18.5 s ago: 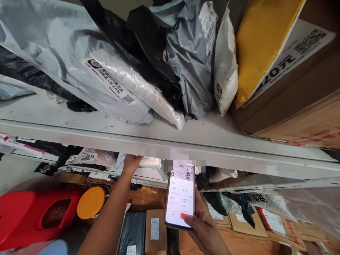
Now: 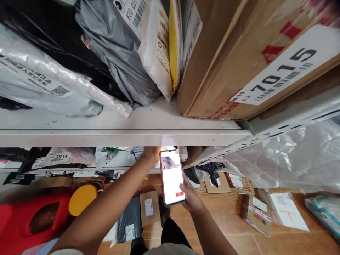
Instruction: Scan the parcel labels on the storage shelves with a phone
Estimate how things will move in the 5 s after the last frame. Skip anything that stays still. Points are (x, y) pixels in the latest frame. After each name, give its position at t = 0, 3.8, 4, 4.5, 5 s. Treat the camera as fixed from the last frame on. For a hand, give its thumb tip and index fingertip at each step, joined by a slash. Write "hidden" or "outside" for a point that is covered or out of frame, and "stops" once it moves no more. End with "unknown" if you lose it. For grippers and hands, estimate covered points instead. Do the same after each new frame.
smartphone: (172, 176) (156, 171) (156, 172) (160, 197) hidden
right hand: (179, 185)/(173, 168) (162, 169)/(162, 153) (159, 190)/(161, 156) (180, 222)/(161, 175) unknown

